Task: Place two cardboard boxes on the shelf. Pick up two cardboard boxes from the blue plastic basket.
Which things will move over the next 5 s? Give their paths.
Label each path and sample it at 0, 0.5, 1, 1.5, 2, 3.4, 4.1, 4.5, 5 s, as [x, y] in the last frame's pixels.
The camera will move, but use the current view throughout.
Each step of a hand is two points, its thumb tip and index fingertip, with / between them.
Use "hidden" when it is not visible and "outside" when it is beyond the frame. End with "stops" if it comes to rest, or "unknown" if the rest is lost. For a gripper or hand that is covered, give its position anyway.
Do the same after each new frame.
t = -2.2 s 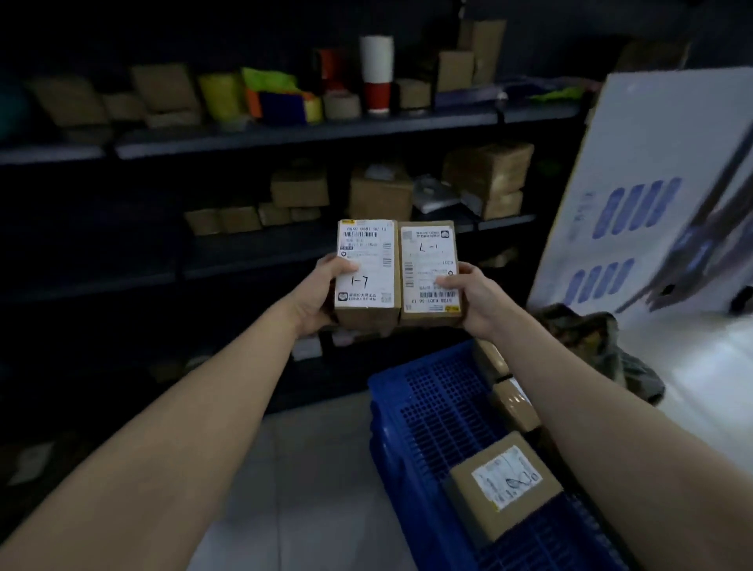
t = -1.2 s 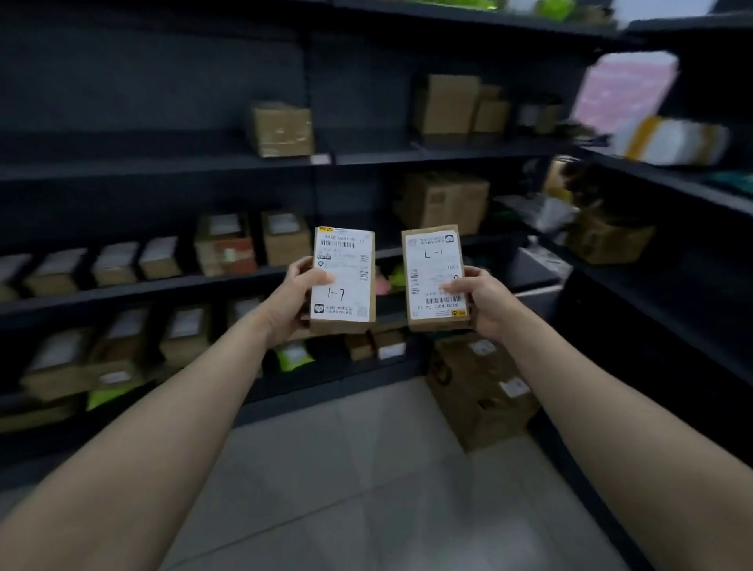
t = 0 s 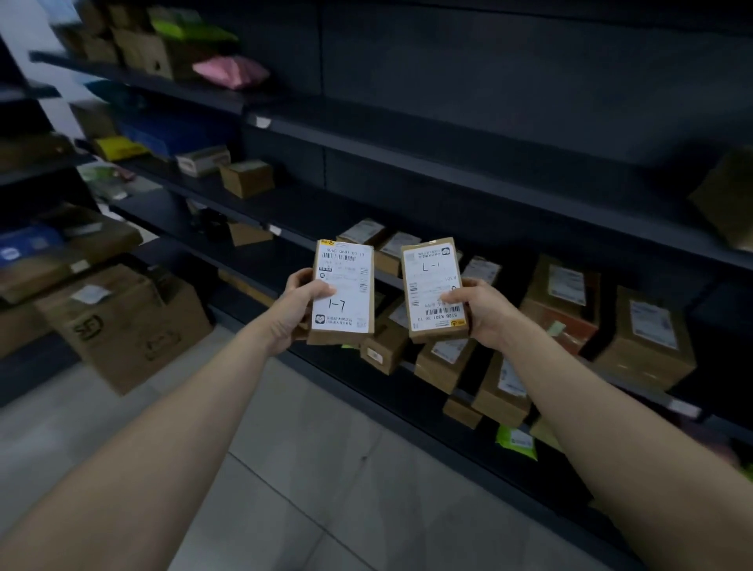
small cardboard box marked 1-7: [341, 292] [257, 239] [264, 205] [282, 197] [294, 197] hidden hidden hidden hidden
small flatter cardboard box marked 1-7: [433, 290] [308, 228] [299, 189] [302, 177] [300, 177] [300, 163] hidden hidden hidden
left hand: [333, 290]/[323, 273] [248, 235]/[242, 225] [258, 200]/[250, 196] [277, 192]/[275, 191] [294, 191]/[296, 198] [402, 203]/[418, 198] outside unknown
right hand: [438, 304]/[451, 283] [330, 252]/[348, 244] [313, 211]/[315, 210] [320, 203]/[325, 206] [321, 209]/[325, 212] [411, 222]/[436, 220] outside unknown

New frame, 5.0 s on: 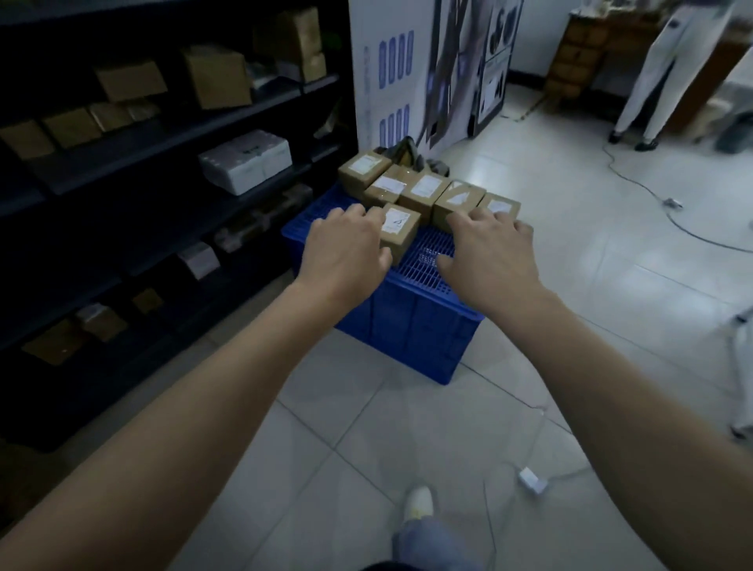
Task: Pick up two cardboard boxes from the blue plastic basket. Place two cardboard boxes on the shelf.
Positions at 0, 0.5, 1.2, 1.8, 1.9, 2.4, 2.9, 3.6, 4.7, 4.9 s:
cardboard box marked 1-8: [397, 231] [397, 231] [397, 231] [394, 230] [396, 230] [432, 187] [461, 185] [455, 190] [378, 98] [286, 123]
cardboard box marked 1-6: [499, 210] [499, 210] [499, 210] [499, 210] [499, 210] [499, 210] [494, 216] [493, 218] [417, 107] [343, 121]
left hand: [390, 238]/[378, 215] [399, 192]/[387, 183] [387, 208]/[374, 205] [394, 227]/[389, 234] [395, 228]/[387, 233] [427, 176]/[415, 178] [459, 175]/[445, 177] [454, 180]/[441, 185] [382, 94]/[357, 98] [285, 120]/[259, 123]
right hand: [441, 252]/[455, 229] [454, 188]/[456, 176] [418, 201]/[423, 194] [405, 227]/[406, 229] [405, 225]/[405, 226] [461, 176]/[460, 191] [507, 201]/[506, 214] [503, 203]/[507, 218] [440, 79]/[442, 84] [365, 90]/[370, 93]

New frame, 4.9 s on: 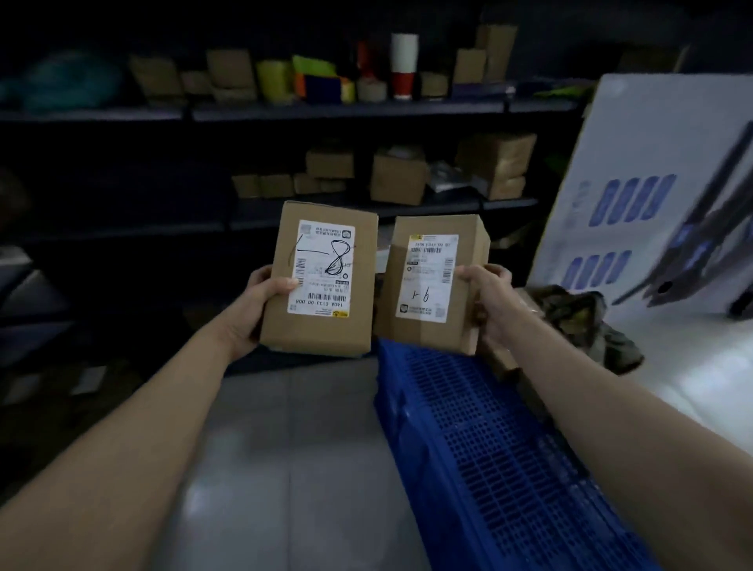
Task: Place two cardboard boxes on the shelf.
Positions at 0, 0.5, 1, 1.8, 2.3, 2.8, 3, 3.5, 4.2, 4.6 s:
cardboard box marked 1-8: [320, 278] outside outside hidden hidden hidden hidden hidden hidden hidden
cardboard box marked 1-6: [432, 283] [80, 299] outside hidden hidden hidden hidden hidden hidden hidden
left hand: [297, 284]/[288, 270] outside unknown
right hand: [455, 270]/[478, 267] [75, 277]/[117, 264] outside unknown

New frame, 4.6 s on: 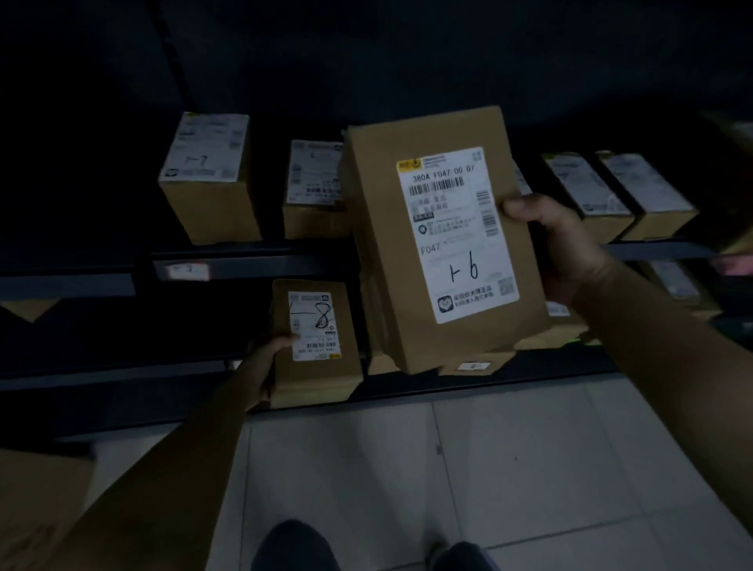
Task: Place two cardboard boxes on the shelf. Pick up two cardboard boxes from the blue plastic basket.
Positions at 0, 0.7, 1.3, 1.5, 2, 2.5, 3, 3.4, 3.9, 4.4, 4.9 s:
cardboard box marked 1-8: [314, 341] [318, 321] [315, 325] [315, 325] [315, 325] [315, 325] hidden hidden hidden hidden hidden
left hand: [300, 339]/[300, 342] [317, 336]/[290, 318] [299, 196]/[316, 192] unknown
right hand: [500, 209]/[462, 210] [517, 214]/[478, 206] unknown

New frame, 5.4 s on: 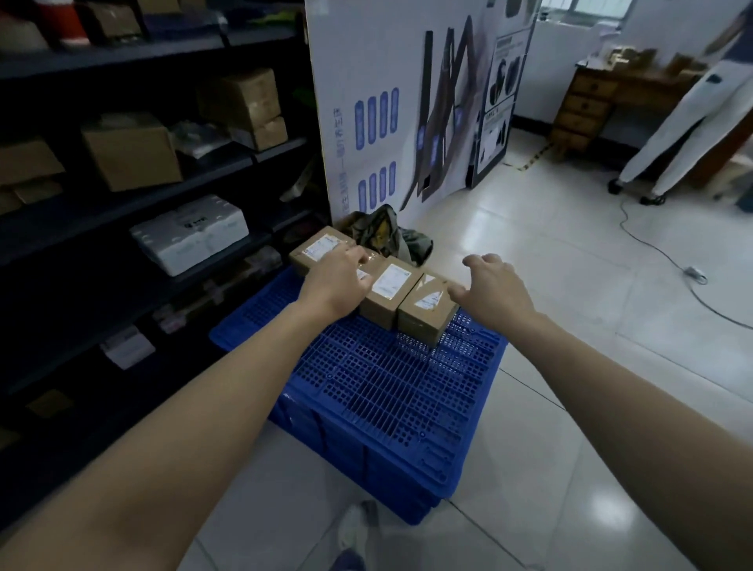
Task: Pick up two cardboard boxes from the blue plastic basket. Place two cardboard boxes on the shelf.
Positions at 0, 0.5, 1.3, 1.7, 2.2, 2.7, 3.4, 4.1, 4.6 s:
cardboard box with white label marked 1-6: [389, 290] [389, 290] [389, 290] [390, 293] [390, 286] [375, 210] [13, 328] hidden hidden
cardboard box with torn label: [427, 307] [427, 307] [427, 307] [433, 305] [443, 291] [444, 209] [164, 244] hidden hidden
left hand: [369, 271]/[364, 256] [374, 261]/[368, 252] [388, 289]/[376, 280] [386, 290]/[370, 283] [387, 282]/[372, 276] [369, 207]/[359, 201] outside unknown
right hand: [452, 282]/[466, 261] [437, 269]/[451, 261] [437, 299]/[440, 308] [436, 301]/[447, 308] [451, 289]/[465, 287] [454, 211]/[472, 202] [183, 240]/[182, 215] unknown

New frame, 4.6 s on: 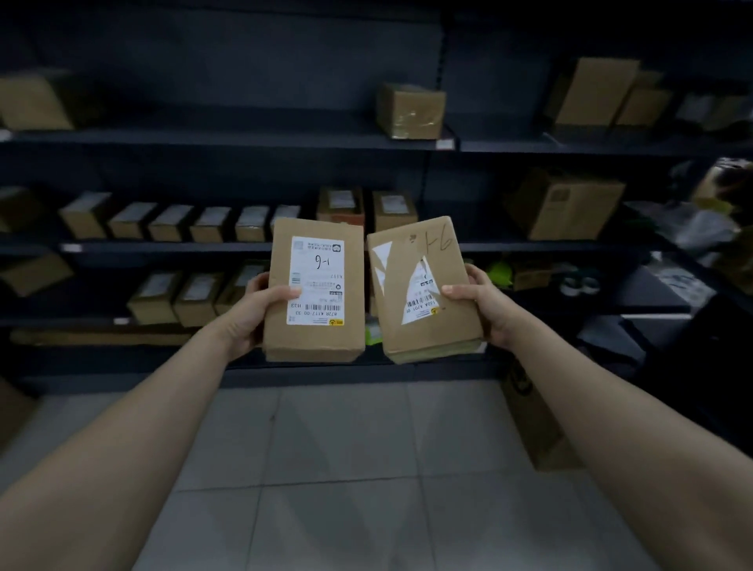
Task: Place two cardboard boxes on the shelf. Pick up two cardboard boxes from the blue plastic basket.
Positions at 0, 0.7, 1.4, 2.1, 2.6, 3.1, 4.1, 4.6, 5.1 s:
cardboard box with white label marked 1-6: [315, 290] [275, 222] [139, 147] [91, 85] [111, 90] [116, 97] hidden hidden hidden
cardboard box with torn label: [425, 290] [364, 213] [240, 136] [180, 74] [199, 84] [202, 103] hidden hidden hidden
left hand: [303, 296]/[283, 277] [267, 225]/[236, 214] [121, 147]/[103, 138] [77, 84]/[46, 74] [95, 65]/[94, 91] [103, 74]/[105, 85] [290, 84]/[302, 71] [606, 341]/[690, 312] unknown
right hand: [439, 292]/[453, 269] [374, 210]/[385, 190] [244, 132]/[264, 122] [185, 72]/[202, 55] [195, 59]/[206, 78] [200, 75]/[216, 91] [309, 112]/[331, 94] [606, 427]/[752, 484] unknown

